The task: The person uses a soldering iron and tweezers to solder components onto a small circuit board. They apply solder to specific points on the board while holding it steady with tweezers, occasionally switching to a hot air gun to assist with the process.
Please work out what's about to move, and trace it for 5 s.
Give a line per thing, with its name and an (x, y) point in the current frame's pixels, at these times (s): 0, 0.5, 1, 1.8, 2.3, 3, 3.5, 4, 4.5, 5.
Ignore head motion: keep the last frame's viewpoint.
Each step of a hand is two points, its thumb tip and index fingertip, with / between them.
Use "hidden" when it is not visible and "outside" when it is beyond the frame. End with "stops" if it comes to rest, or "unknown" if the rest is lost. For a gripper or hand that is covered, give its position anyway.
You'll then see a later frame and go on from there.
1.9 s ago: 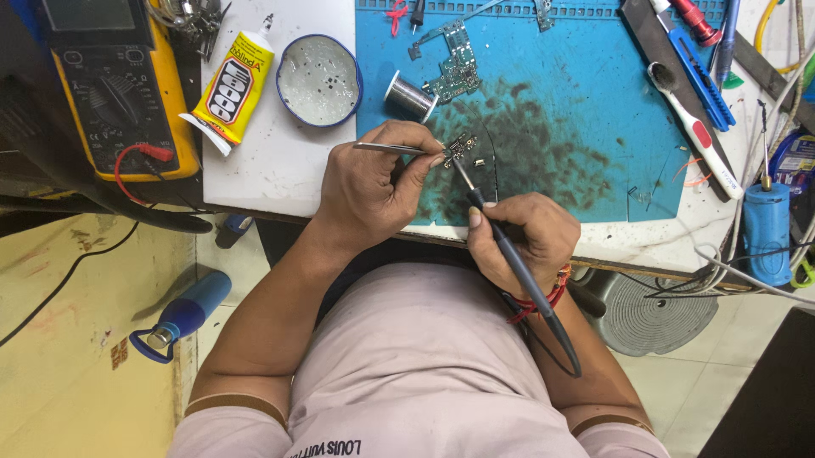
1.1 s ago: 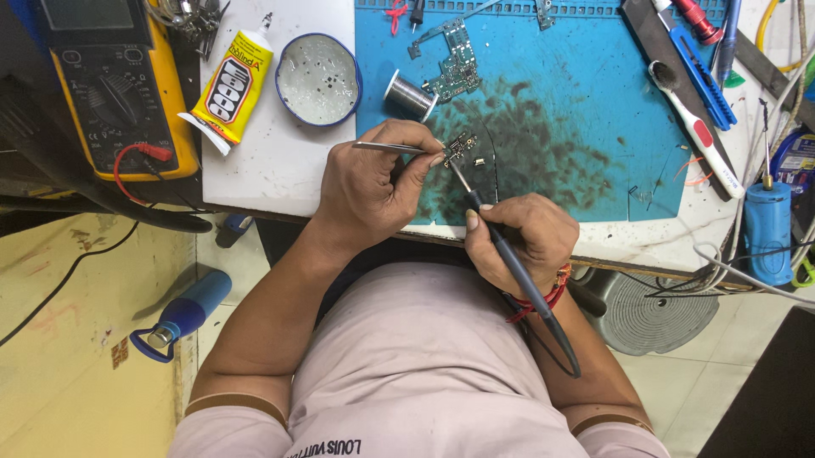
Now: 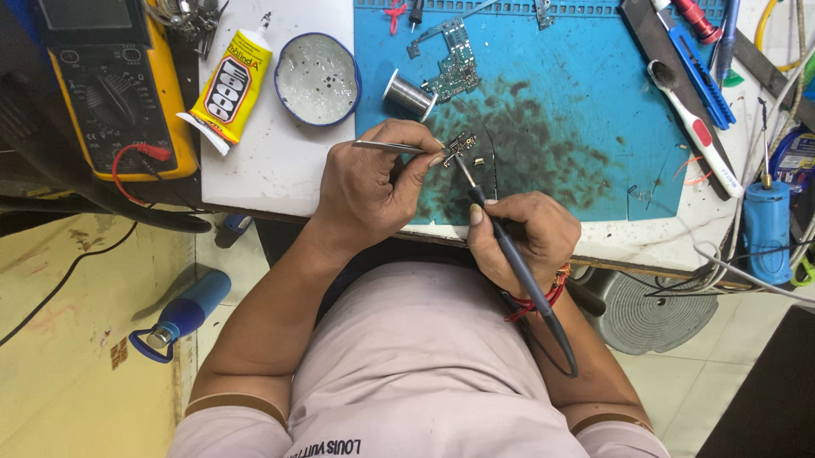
soldering iron: (507, 246) (504, 247) (518, 239) (528, 233) stops
right hand: (477, 207)/(494, 210) (475, 209)/(493, 211) (490, 201)/(506, 201) (498, 196)/(513, 192) (487, 195)/(500, 197) stops

